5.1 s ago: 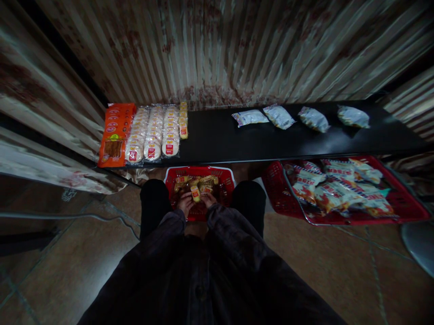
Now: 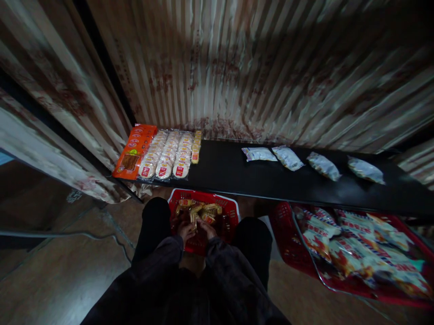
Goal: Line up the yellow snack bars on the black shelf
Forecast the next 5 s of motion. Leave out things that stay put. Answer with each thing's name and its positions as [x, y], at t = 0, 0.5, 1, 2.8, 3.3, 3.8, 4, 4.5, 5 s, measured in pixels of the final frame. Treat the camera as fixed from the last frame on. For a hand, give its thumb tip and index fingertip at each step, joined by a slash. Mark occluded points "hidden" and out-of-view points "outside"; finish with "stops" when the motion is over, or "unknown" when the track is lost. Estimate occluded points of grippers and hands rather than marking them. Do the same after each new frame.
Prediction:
yellow snack bar with red label: [194, 218] [195, 218] [199, 221] [202, 211] [201, 205] [199, 199] [200, 195] [200, 191] [199, 186]
left hand: [196, 221]/[191, 223] [195, 226]/[192, 224] [197, 230]/[196, 225] [194, 222]/[198, 217] [192, 215]/[197, 211] [190, 210]/[195, 206] [190, 206]/[196, 201] [191, 202]/[196, 196] [191, 196]/[195, 192]

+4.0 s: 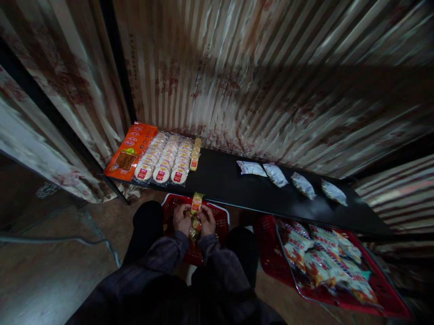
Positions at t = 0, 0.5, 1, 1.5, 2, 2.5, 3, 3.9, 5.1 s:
yellow snack bar with red label: [197, 203] [197, 199] [197, 193] [197, 186] [196, 181] [198, 178] [197, 173] [195, 168] [195, 167]
left hand: [186, 213]/[192, 208] [187, 209]/[192, 204] [188, 203]/[192, 199] [188, 196]/[193, 191] [188, 192]/[192, 186] [191, 190]/[194, 183] [193, 188]/[196, 180] [193, 188]/[197, 176] [198, 187]/[196, 174]
right hand: [198, 210]/[200, 207] [199, 205]/[199, 202] [199, 199]/[199, 197] [200, 192]/[200, 190] [200, 187]/[199, 185] [201, 185]/[200, 182] [199, 181]/[199, 178] [199, 175]/[198, 174] [200, 164]/[200, 162]

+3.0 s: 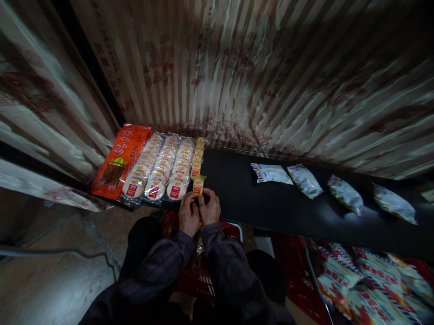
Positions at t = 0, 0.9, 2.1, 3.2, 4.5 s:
yellow snack bar with red label: [198, 186] [195, 179] [196, 177] [197, 174] [198, 172]
left hand: [193, 206]/[197, 195] [194, 205]/[198, 189] [200, 203]/[197, 186] [197, 187]/[199, 171] [200, 182]/[199, 166]
right hand: [201, 196]/[202, 191] [200, 189]/[200, 186] [201, 174]/[203, 169] [215, 159]/[211, 155] [216, 147]/[209, 145]

